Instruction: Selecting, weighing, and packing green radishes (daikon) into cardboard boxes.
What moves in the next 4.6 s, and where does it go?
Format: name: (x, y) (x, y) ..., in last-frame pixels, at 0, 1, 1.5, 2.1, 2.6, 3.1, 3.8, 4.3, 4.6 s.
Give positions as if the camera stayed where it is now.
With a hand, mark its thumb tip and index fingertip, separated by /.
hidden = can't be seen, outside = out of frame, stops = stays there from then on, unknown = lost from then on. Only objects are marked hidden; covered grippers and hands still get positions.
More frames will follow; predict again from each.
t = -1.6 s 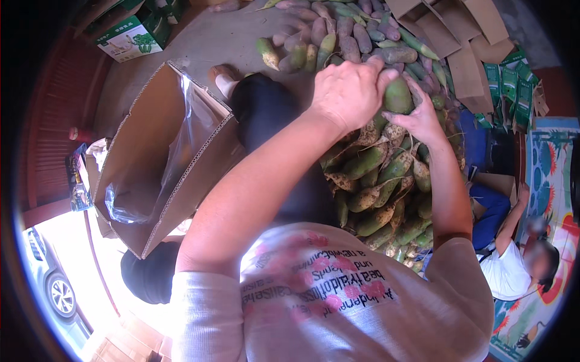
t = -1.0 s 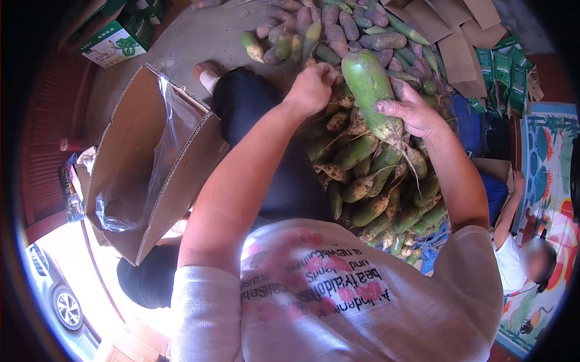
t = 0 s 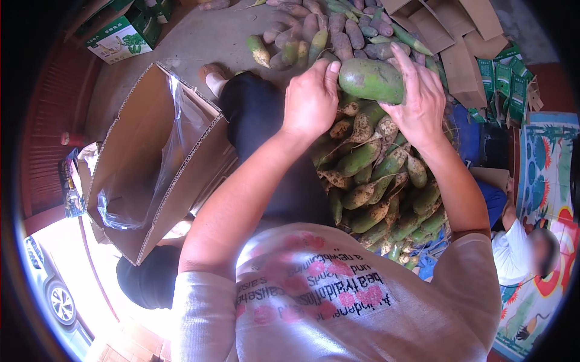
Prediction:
plump green radish with long root: (372, 81) hidden (165, 164) (181, 144) hidden hidden hidden hidden hidden
long green radish with pale tip: (389, 127) (389, 127) (389, 127) (389, 127) (389, 127) (389, 127) (409, 91) (386, 107) (377, 103)
clear plastic liner bag: (154, 166) (140, 182) (142, 197) (146, 196) (138, 190) (158, 162) stops
left hand: (337, 66)/(328, 75) (156, 211)/(159, 208) (159, 226)/(162, 217) (155, 233)/(159, 219) (144, 226)/(151, 207) (138, 223)/(141, 205) (107, 164)/(112, 137) (382, 58)/(374, 58) (354, 65)/(335, 71)

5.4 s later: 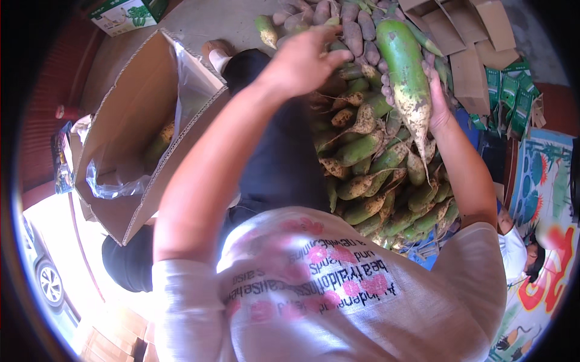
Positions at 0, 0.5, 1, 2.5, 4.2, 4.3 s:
long green radish with pale tip: (406, 77) (145, 4) (145, 160) hidden hidden hidden
clear plastic liner bag: (152, 138) (142, 148) (124, 176) (145, 137) stops
left hand: (346, 52)/(335, 27) (144, 176)/(135, 175) (121, 210)/(125, 211) (108, 187)/(112, 168) (369, 85)/(364, 87) (380, 85)/(374, 88)
right hand: (424, 59)/(384, 64) outside (158, 154)/(152, 147) (383, 107)/(391, 99) (391, 149)/(386, 113) (388, 150)/(387, 115)

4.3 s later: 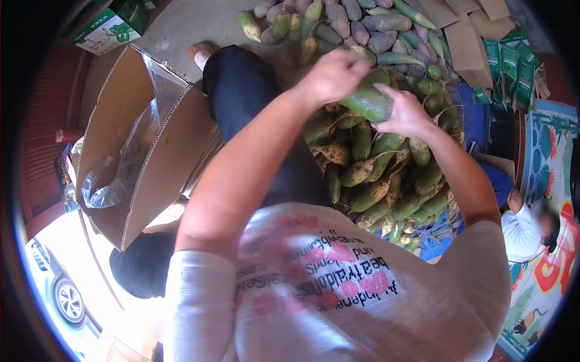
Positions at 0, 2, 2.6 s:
green radish with muddy tip: (365, 101) (382, 77) outside
left hand: (363, 59)/(359, 65) (352, 33)/(351, 40) (128, 121)/(122, 99)
right hand: (383, 130)/(379, 93) (394, 97)/(395, 62) outside

